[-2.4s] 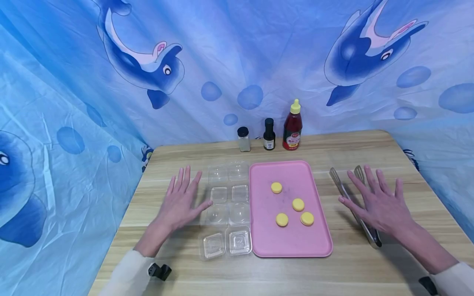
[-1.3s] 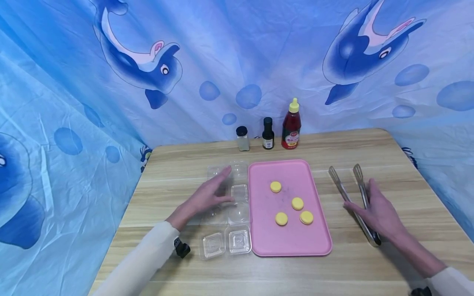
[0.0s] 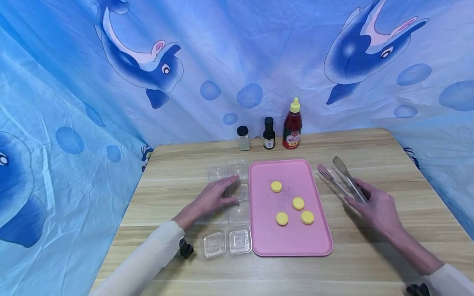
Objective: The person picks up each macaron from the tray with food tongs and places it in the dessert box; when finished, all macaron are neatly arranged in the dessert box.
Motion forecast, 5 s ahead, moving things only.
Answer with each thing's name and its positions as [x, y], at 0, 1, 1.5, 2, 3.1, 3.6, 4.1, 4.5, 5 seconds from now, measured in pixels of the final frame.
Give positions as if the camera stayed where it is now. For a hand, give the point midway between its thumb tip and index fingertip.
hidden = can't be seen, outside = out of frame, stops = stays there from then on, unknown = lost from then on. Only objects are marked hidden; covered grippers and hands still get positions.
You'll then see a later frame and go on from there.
metal food tongs: [347, 183] [300, 193] [297, 193] [296, 191] [260, 189] [259, 189] [260, 189] [270, 186] [298, 189]
yellow macaron: [276, 187] [276, 187] [276, 186] [274, 185] [240, 187] [238, 187] [241, 189] stops
right hand: [349, 190] [302, 199] [300, 198] [299, 195] [261, 193] [259, 193] [260, 193] [270, 190] [300, 195]

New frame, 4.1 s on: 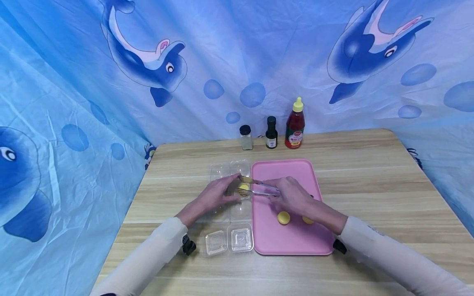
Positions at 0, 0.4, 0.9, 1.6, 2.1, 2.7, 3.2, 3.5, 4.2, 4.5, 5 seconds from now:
metal food tongs: [263, 188] [272, 185] [300, 189] [323, 205] [327, 208] [326, 208] [324, 207] [324, 206] [323, 201] [310, 191] [271, 181]
yellow macaron: [300, 203] [300, 203] [300, 203] [300, 203] [300, 203] [300, 202] [300, 201] [300, 200] [298, 195] [284, 187] [248, 180]
left hand: [236, 188] [237, 188] [232, 185] [214, 184] [213, 187] stops
right hand: [263, 192] [273, 189] [302, 194] [325, 209] [330, 212] [329, 214] [327, 211] [325, 211] [325, 206] [312, 197] [272, 186]

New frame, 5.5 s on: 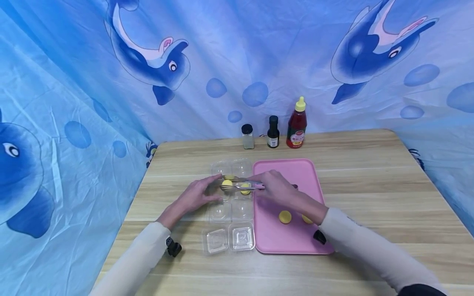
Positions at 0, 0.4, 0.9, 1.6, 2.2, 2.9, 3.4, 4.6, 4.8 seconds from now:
metal food tongs: [248, 185] [242, 185] [241, 186] [261, 179] [305, 201] [335, 219] stops
left hand: [217, 188] [217, 187] [217, 187] [218, 188] [218, 190] [232, 236] [237, 248] [237, 241] [237, 241]
right hand: [246, 187] [239, 187] [237, 188] [259, 182] [310, 207] [339, 225] [339, 229] stops

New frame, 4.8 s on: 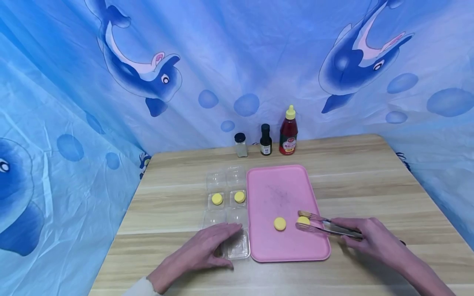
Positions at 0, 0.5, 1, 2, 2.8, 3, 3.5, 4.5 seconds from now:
metal food tongs: [330, 226] [327, 226] [308, 222] [262, 235] [264, 234] [269, 233] [299, 225] [307, 224]
yellow macaron: [304, 222] [300, 221] [280, 221] [238, 242] stops
left hand: [233, 250] [232, 250] [234, 249] [233, 248] [233, 247] [232, 247] [222, 247] [207, 251]
right hand: [333, 233] [331, 230] [311, 226] [262, 239] [266, 238] [274, 236] [301, 229] [308, 231]

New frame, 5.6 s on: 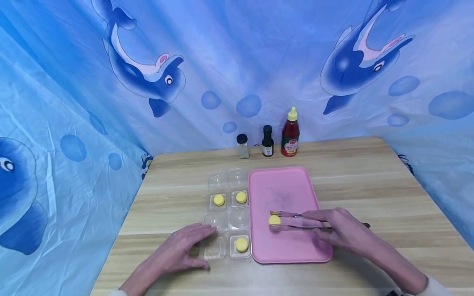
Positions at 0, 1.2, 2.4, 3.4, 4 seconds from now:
metal food tongs: [301, 222] [257, 232] [236, 238] [259, 220] [328, 188]
yellow macaron: [275, 221] [231, 239] [213, 247] [217, 249] [217, 249]
right hand: [305, 227] [258, 236] [239, 242] [261, 224] [331, 194]

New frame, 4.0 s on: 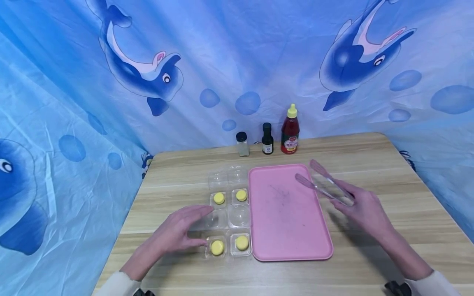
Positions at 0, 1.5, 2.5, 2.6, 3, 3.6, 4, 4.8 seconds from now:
metal food tongs: [328, 186] [356, 201] stops
left hand: [205, 229] [224, 174] [228, 173] [228, 173] [228, 173] [228, 168] [229, 169] [225, 173]
right hand: [332, 192] [353, 190] [250, 171] [247, 170] [243, 170] [240, 163] [242, 164] [241, 168]

